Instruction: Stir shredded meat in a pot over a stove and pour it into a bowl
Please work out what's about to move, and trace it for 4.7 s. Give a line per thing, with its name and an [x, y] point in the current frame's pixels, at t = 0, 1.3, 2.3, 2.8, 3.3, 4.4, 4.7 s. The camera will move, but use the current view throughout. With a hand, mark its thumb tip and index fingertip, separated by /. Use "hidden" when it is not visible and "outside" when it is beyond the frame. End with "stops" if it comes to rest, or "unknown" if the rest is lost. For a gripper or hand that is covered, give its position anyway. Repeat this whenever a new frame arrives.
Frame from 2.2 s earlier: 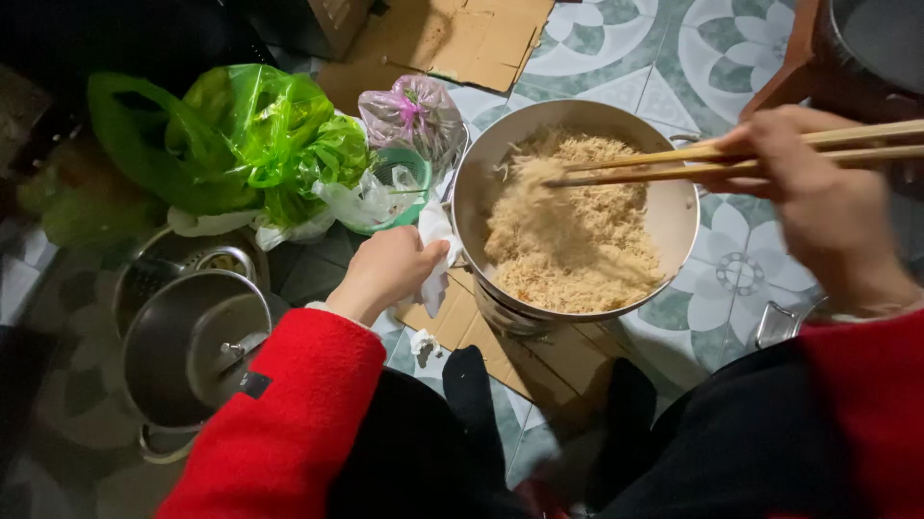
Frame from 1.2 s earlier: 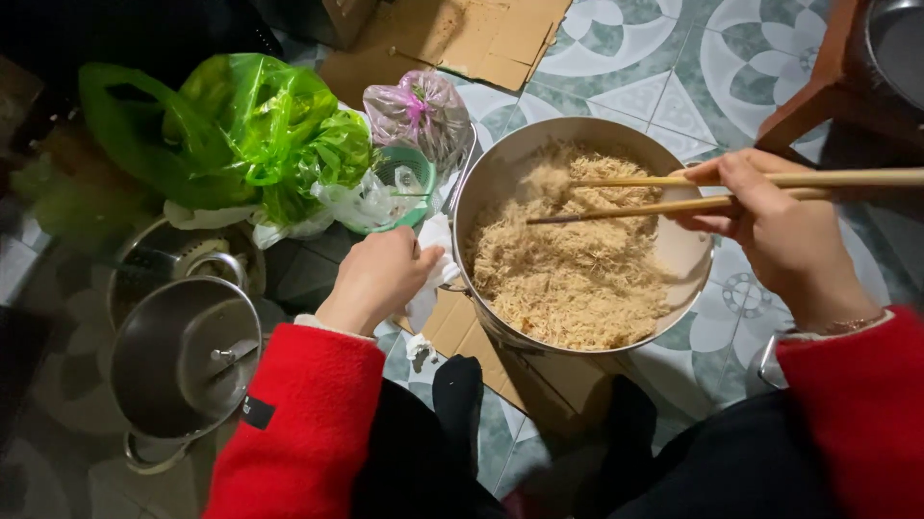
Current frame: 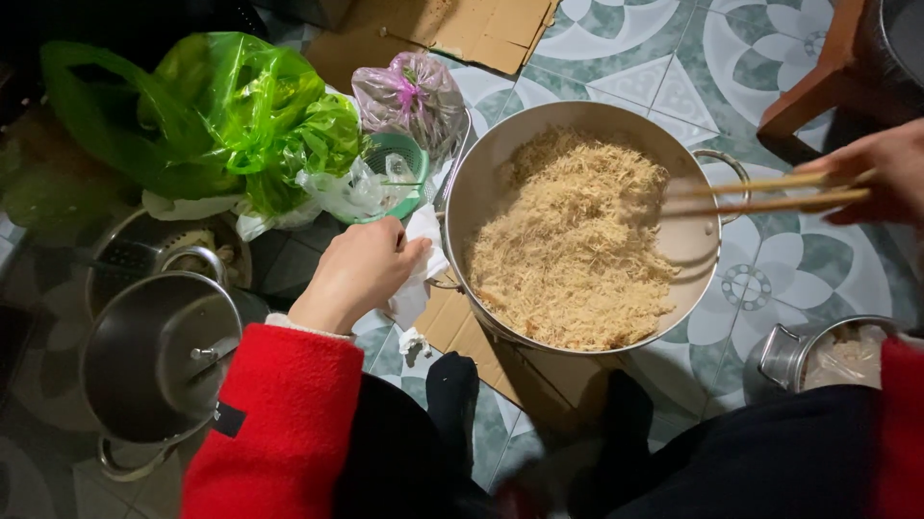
pair of long wooden chopsticks: [808, 192] [808, 185] [750, 217] [719, 249] [717, 198] [720, 165] [722, 182]
white paper tissue: [420, 255] [380, 293] hidden hidden hidden [387, 245] [423, 245]
left hand: [423, 241]/[392, 263] [393, 256]/[380, 289] unknown
right hand: [820, 159]/[792, 171] [759, 169]/[726, 174] [713, 206]/[693, 199] [711, 243]/[689, 238] [718, 182]/[684, 181] [772, 124]/[727, 155] [748, 149]/[715, 169]

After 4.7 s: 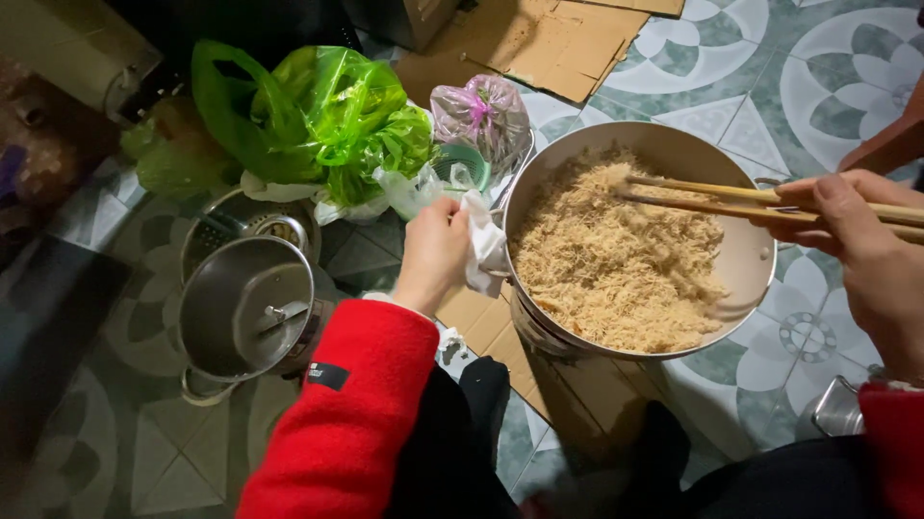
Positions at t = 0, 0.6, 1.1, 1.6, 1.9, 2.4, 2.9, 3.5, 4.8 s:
pair of long wooden chopsticks: [787, 206] [762, 239] [780, 243] [795, 215] [835, 199] [790, 223] [809, 224] [830, 196] [820, 203]
left hand: [459, 212]/[465, 227] [472, 232]/[463, 243] stops
right hand: [816, 175]/[781, 193] [716, 219]/[695, 224] [710, 225]/[677, 219] [822, 180]/[789, 205] [902, 162]/[864, 183] [762, 192]/[732, 217] [743, 201]/[715, 209] [835, 163]/[800, 181] [791, 183]/[775, 191]

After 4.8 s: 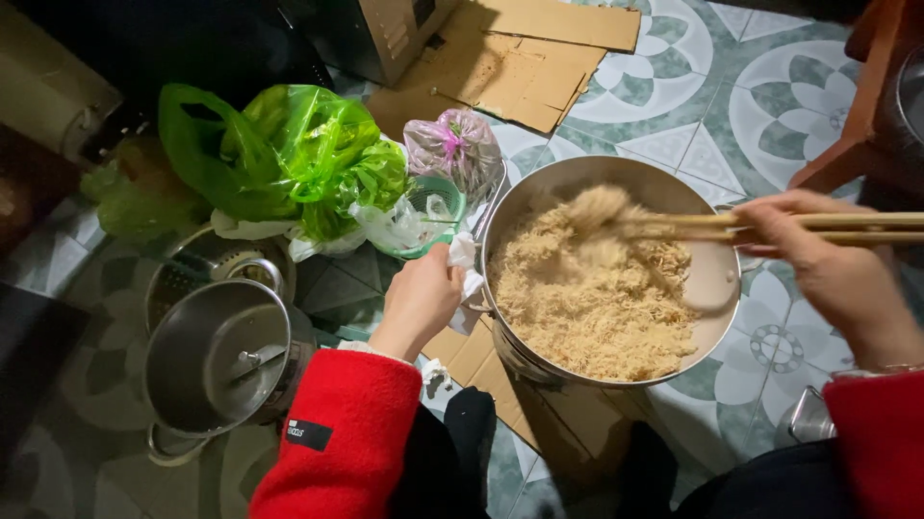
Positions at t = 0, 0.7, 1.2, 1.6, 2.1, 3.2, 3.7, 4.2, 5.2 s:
pair of long wooden chopsticks: [772, 228] [739, 270] [759, 228] [758, 284] [758, 241] [795, 220] [783, 268] [814, 304] [795, 236]
left hand: [453, 269]/[443, 275] [455, 268]/[444, 275] [451, 271]/[445, 278] [453, 271]/[443, 278] [452, 271]/[444, 277] [458, 271]/[444, 278] [455, 270]/[443, 281] [456, 272]/[441, 277] [456, 278]/[443, 294]
right hand: [745, 210]/[731, 218] [719, 266]/[692, 259] [737, 221]/[703, 221] [761, 270]/[722, 272] [765, 225]/[739, 224] [818, 193]/[783, 197] [778, 240]/[742, 250] [815, 266]/[792, 281] [844, 205]/[805, 208]

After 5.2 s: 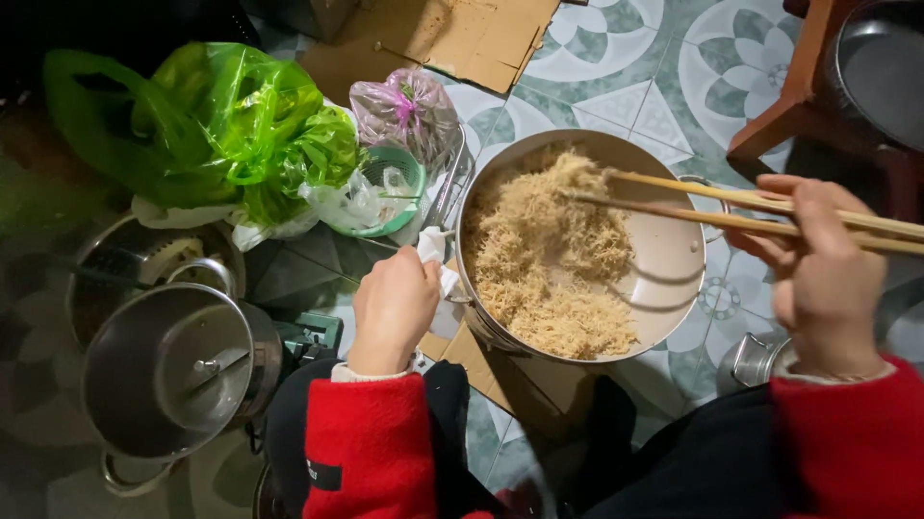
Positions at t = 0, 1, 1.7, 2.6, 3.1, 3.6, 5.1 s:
pair of long wooden chopsticks: [758, 213] [780, 231] [776, 306] [811, 265] [773, 300] [763, 321] [752, 310]
right hand: [804, 184]/[768, 186] [821, 191]/[777, 216] [683, 275]/[660, 271] [837, 234]/[792, 233] [773, 266]/[742, 281] [702, 285]/[674, 283] [739, 281]/[706, 279]

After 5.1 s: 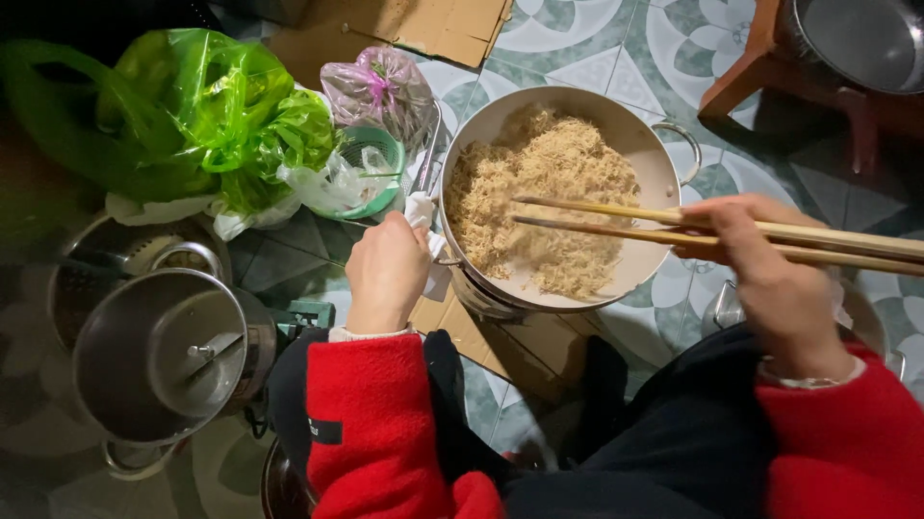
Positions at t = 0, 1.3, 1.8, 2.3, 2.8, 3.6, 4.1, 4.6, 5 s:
pair of long wooden chopsticks: [722, 235] [740, 214] [705, 239] [695, 203] [733, 205] [744, 216] [725, 208] [767, 173] [760, 218]
right hand: [708, 208]/[679, 213] [709, 183]/[670, 213] [630, 220]/[605, 218] [625, 177]/[601, 173] [765, 167]/[725, 190] [708, 186]/[680, 204] [640, 187]/[617, 209] [796, 133]/[752, 157] [680, 199]/[657, 206]

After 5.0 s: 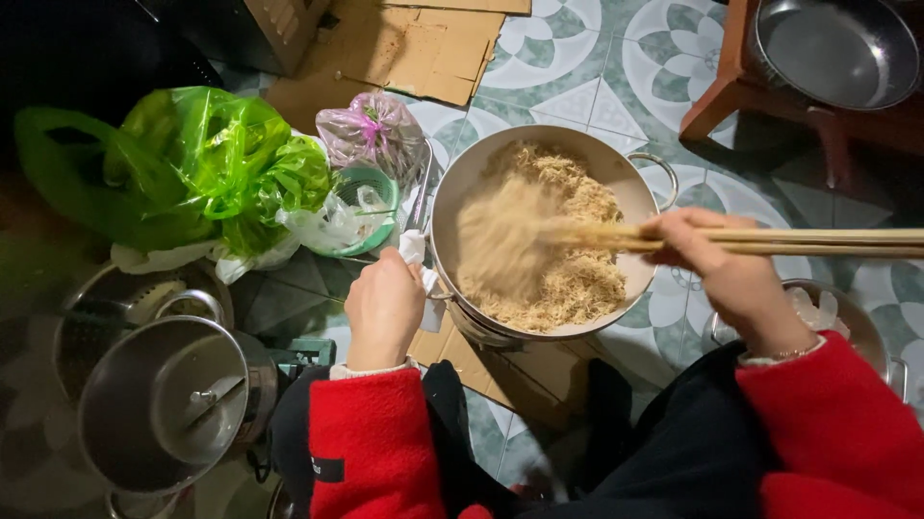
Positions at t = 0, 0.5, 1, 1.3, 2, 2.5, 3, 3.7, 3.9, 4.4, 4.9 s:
pair of long wooden chopsticks: [736, 241] [765, 215] [750, 215] [730, 261] [743, 280] [734, 267] [751, 237] [732, 226] [719, 227] [728, 238] [730, 232]
right hand: [659, 226]/[639, 233] [730, 194]/[702, 197] [745, 188]/[719, 203] [648, 242]/[623, 243] [663, 269]/[639, 263] [647, 241]/[627, 249] [693, 214]/[668, 226] [702, 196]/[672, 210] [708, 194]/[675, 206] [665, 215]/[642, 225] [723, 196]/[693, 212]

